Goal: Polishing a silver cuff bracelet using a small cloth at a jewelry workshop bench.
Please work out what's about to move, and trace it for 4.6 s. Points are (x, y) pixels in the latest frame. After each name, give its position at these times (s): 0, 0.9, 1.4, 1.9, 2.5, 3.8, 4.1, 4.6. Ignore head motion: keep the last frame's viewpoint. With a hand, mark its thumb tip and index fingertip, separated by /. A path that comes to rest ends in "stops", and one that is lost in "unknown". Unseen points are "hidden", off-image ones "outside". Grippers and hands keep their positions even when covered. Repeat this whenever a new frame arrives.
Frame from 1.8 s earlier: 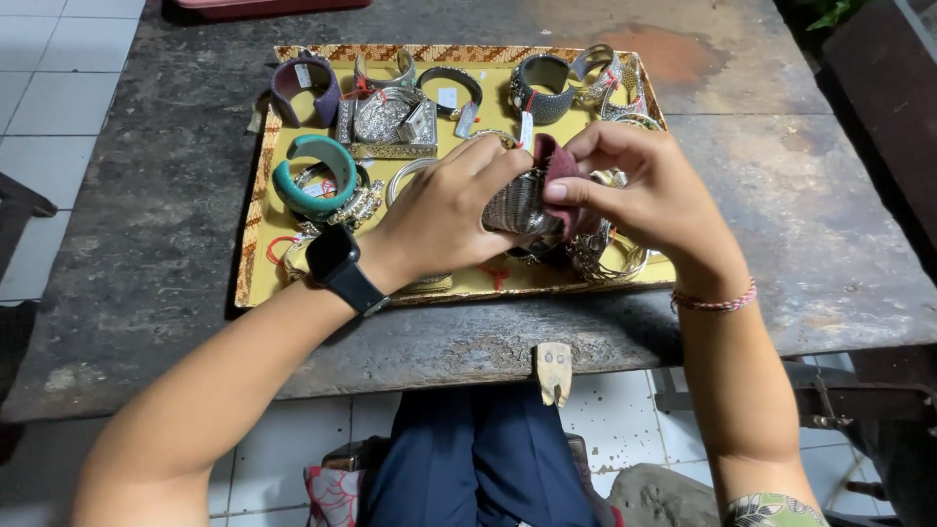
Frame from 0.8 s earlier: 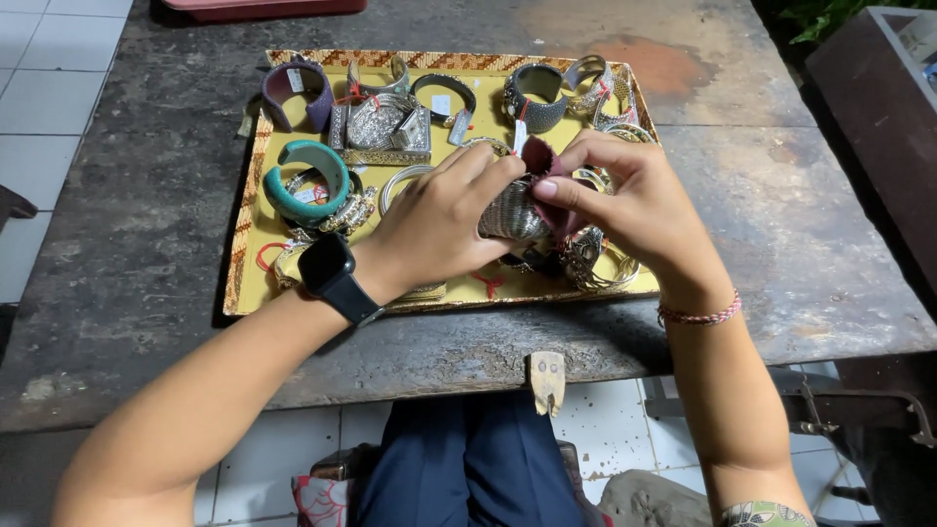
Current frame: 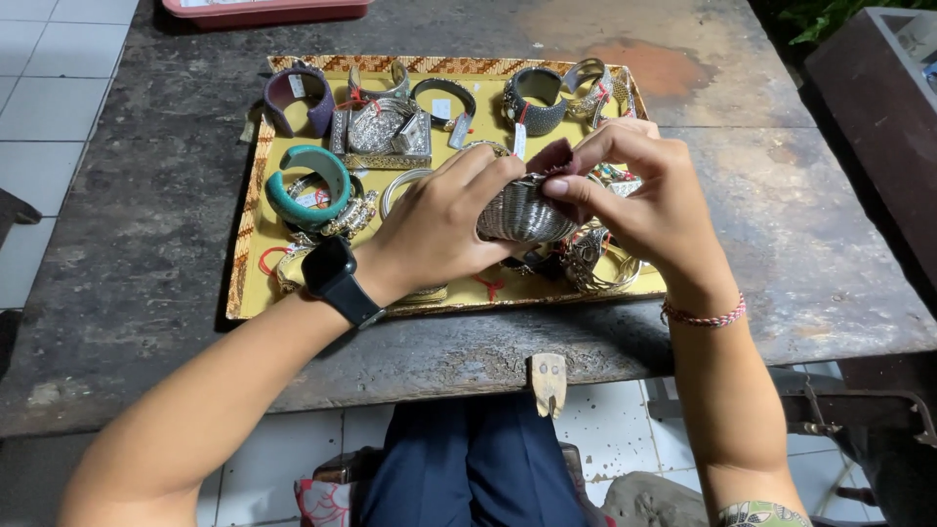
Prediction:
maroon polishing cloth: (559, 168) (565, 153) (555, 165) (575, 157) (554, 157) (553, 183) (553, 189) (556, 169)
left hand: (526, 235)/(529, 175) (505, 222)/(535, 175) (489, 215)/(531, 170) (495, 212)/(539, 178) (498, 221)/(528, 174) (531, 239)/(518, 179) stops
right hand: (549, 185)/(566, 176) (584, 138)/(565, 148) (529, 199)/(545, 204) (577, 166)/(560, 182) (546, 195)/(549, 193) (546, 214)/(575, 207) (566, 233)/(562, 192) (569, 200)/(563, 192)

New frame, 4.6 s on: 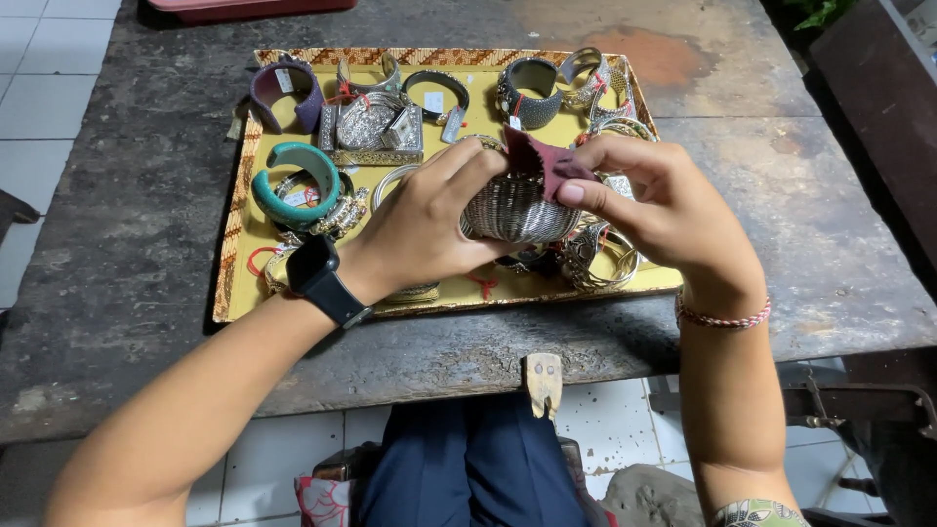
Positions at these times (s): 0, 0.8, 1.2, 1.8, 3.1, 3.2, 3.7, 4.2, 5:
woven silver bowl-shaped cuff: (517, 203) (516, 181) (504, 166) (502, 167) (489, 160) (484, 150) (489, 162) stops
maroon polishing cloth: (549, 164) (645, 136) (578, 159) (578, 164) (532, 136) (536, 122) (547, 168) (551, 169) (569, 148)
left hand: (529, 241)/(513, 175) (527, 229)/(497, 153) (524, 218)/(479, 139) (526, 225)/(481, 144) (521, 215)/(461, 148) (515, 204)/(457, 145) (515, 218)/(469, 154) (514, 220)/(462, 148) (519, 228)/(472, 154)
right hand: (562, 195)/(557, 187) (651, 117)/(674, 149) (584, 148)/(572, 150) (557, 182)/(604, 177) (508, 134)/(518, 111) (515, 136)/(533, 112) (525, 161)/(572, 143) (528, 192)/(557, 134) (544, 157)/(549, 143)

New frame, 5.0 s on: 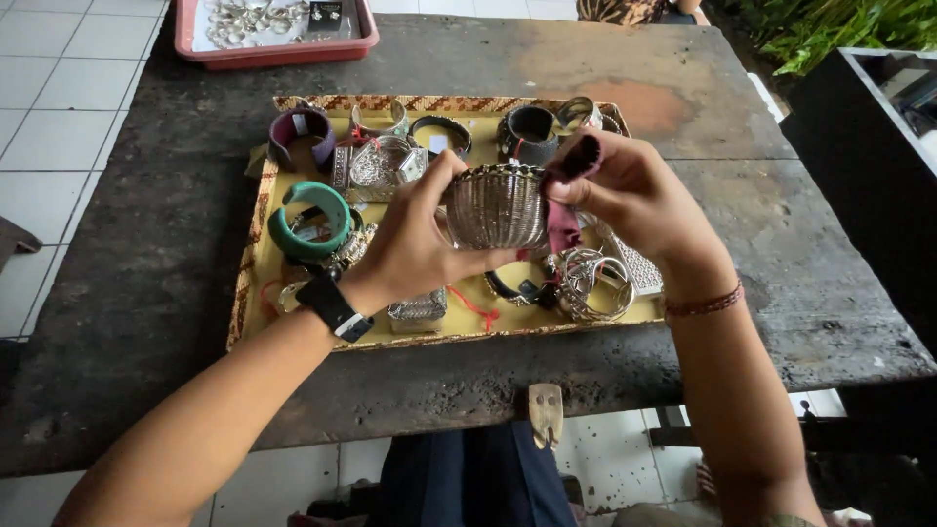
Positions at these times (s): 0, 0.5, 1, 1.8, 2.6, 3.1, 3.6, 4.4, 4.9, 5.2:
maroon polishing cloth: (568, 190) (556, 198) (559, 194) (570, 132) (559, 156) (578, 184) (540, 174) (533, 227) (546, 181) (526, 240)
left hand: (523, 262)/(479, 195) (518, 259)/(476, 197) (516, 255)/(473, 194) (504, 245)/(471, 177) (510, 245)/(475, 175) (505, 259)/(477, 180) (509, 243)/(474, 174) (506, 256)/(472, 193) (507, 263)/(471, 194) (517, 266)/(482, 205)
right hand: (545, 198)/(550, 185) (526, 210)/(537, 183) (524, 205)/(538, 192) (579, 141)/(583, 129) (599, 150)/(573, 114) (567, 212)/(550, 165) (570, 195)/(557, 198) (545, 241)/(543, 213) (561, 191)/(553, 203) (537, 244)/(541, 209)

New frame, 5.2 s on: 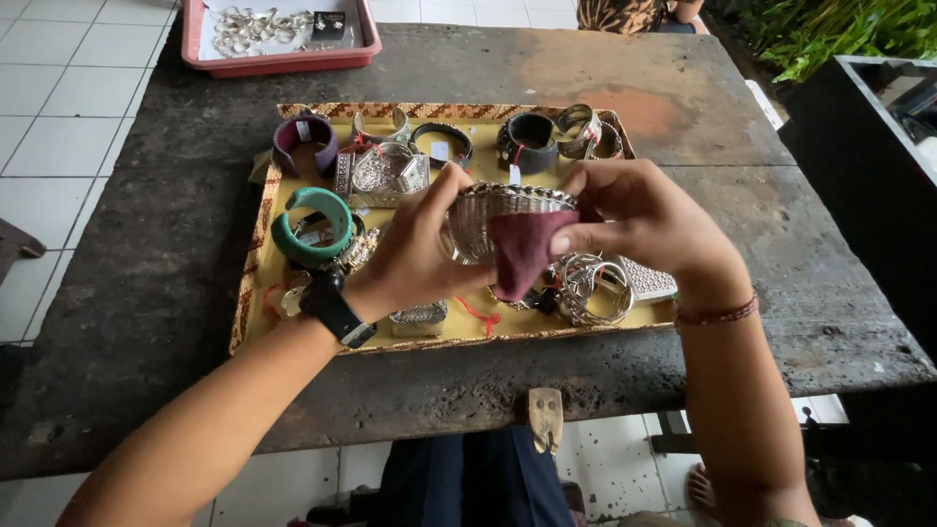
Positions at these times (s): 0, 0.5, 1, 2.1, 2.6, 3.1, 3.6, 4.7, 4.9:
woven silver bowl-shaped cuff: (501, 220) (497, 222) (501, 208) (489, 181) (489, 185) (495, 211) (505, 227) stops
maroon polishing cloth: (527, 247) (547, 210) (545, 234) (517, 317) (556, 209) (545, 226) (573, 224) (588, 199) (575, 205)
left hand: (518, 272)/(484, 213) (513, 277)/(484, 211) (513, 270)/(477, 204) (511, 222)/(465, 167) (516, 230)/(469, 175) (519, 256)/(484, 204) (521, 276)/(489, 214) (516, 275)/(480, 210) (519, 265)/(480, 211)
right hand: (538, 251)/(542, 217) (548, 222)/(553, 230) (563, 235)/(554, 213) (554, 309)/(543, 310) (563, 216)/(560, 199) (537, 224)/(537, 203) (558, 215)/(564, 234) (574, 188)/(575, 221) (566, 191)/(566, 210)

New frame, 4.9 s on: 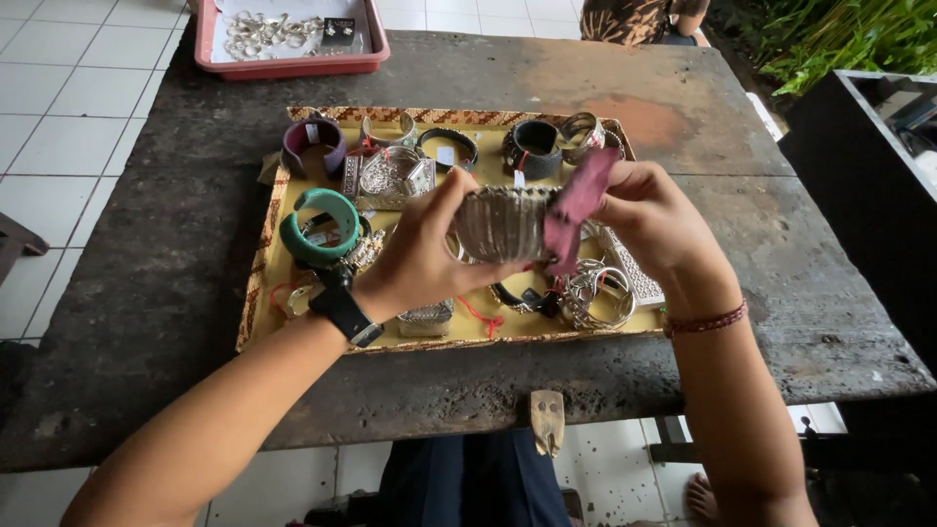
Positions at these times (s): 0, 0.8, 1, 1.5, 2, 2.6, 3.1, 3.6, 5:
woven silver bowl-shaped cuff: (505, 225) (507, 224) (508, 219) (508, 228) (528, 233) (529, 202) (524, 196) (530, 210) (527, 234)
maroon polishing cloth: (577, 208) (575, 213) (585, 207) (574, 219) (584, 244) (560, 194) (558, 198) (560, 201) (555, 215)
left hand: (521, 267)/(484, 212) (513, 268)/(478, 206) (514, 267)/(477, 206) (520, 265)/(485, 220) (518, 277)/(499, 230) (542, 289)/(529, 180) (533, 275)/(482, 136) (528, 288)/(495, 146) (530, 297)/(530, 173)
right hand: (569, 194)/(568, 212) (567, 203)/(570, 227) (585, 191)/(580, 222) (575, 178)/(520, 193) (576, 215)/(537, 183) (569, 174)/(557, 162) (569, 185)/(558, 152) (565, 187)/(557, 172) (541, 204)/(579, 193)

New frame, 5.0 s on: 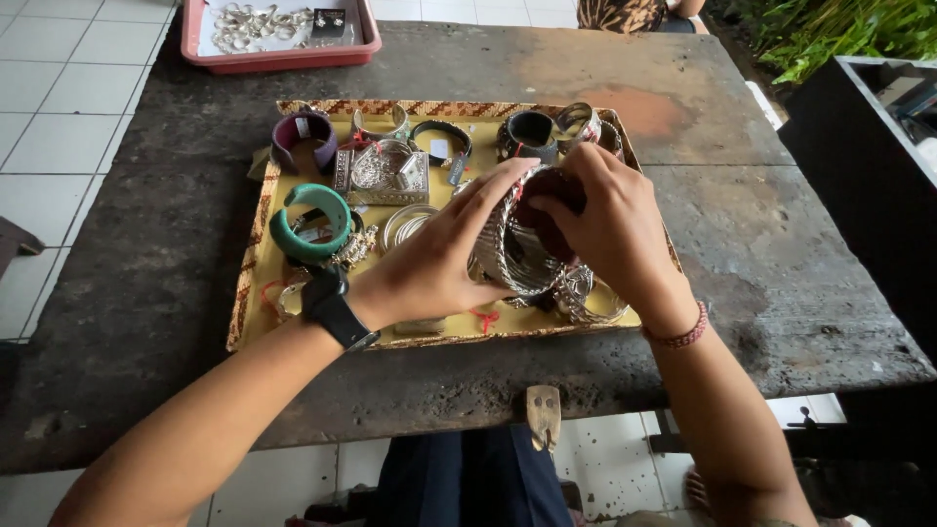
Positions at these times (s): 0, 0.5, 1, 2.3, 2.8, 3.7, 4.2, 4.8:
woven silver bowl-shaped cuff: (521, 230) (522, 229) (515, 232) (506, 229) (509, 237) (505, 242) (503, 241) (510, 207)
maroon polishing cloth: (550, 209) (547, 206) (546, 205) (542, 221) (545, 236) (543, 248) (544, 259) (550, 277)
left hand: (525, 294)/(524, 168) (520, 294)/(521, 168) (527, 299)/(517, 163) (502, 285)/(511, 168) (506, 284)/(515, 175) (497, 252)/(517, 188) (475, 227)/(505, 186) (493, 280)/(507, 138)
right hand: (536, 199)/(575, 187) (534, 196)/(559, 183) (549, 178)/(549, 180) (521, 189)/(547, 187) (527, 205)/(546, 190) (530, 222)/(546, 216) (527, 228)/(550, 229) (542, 211)/(548, 243)

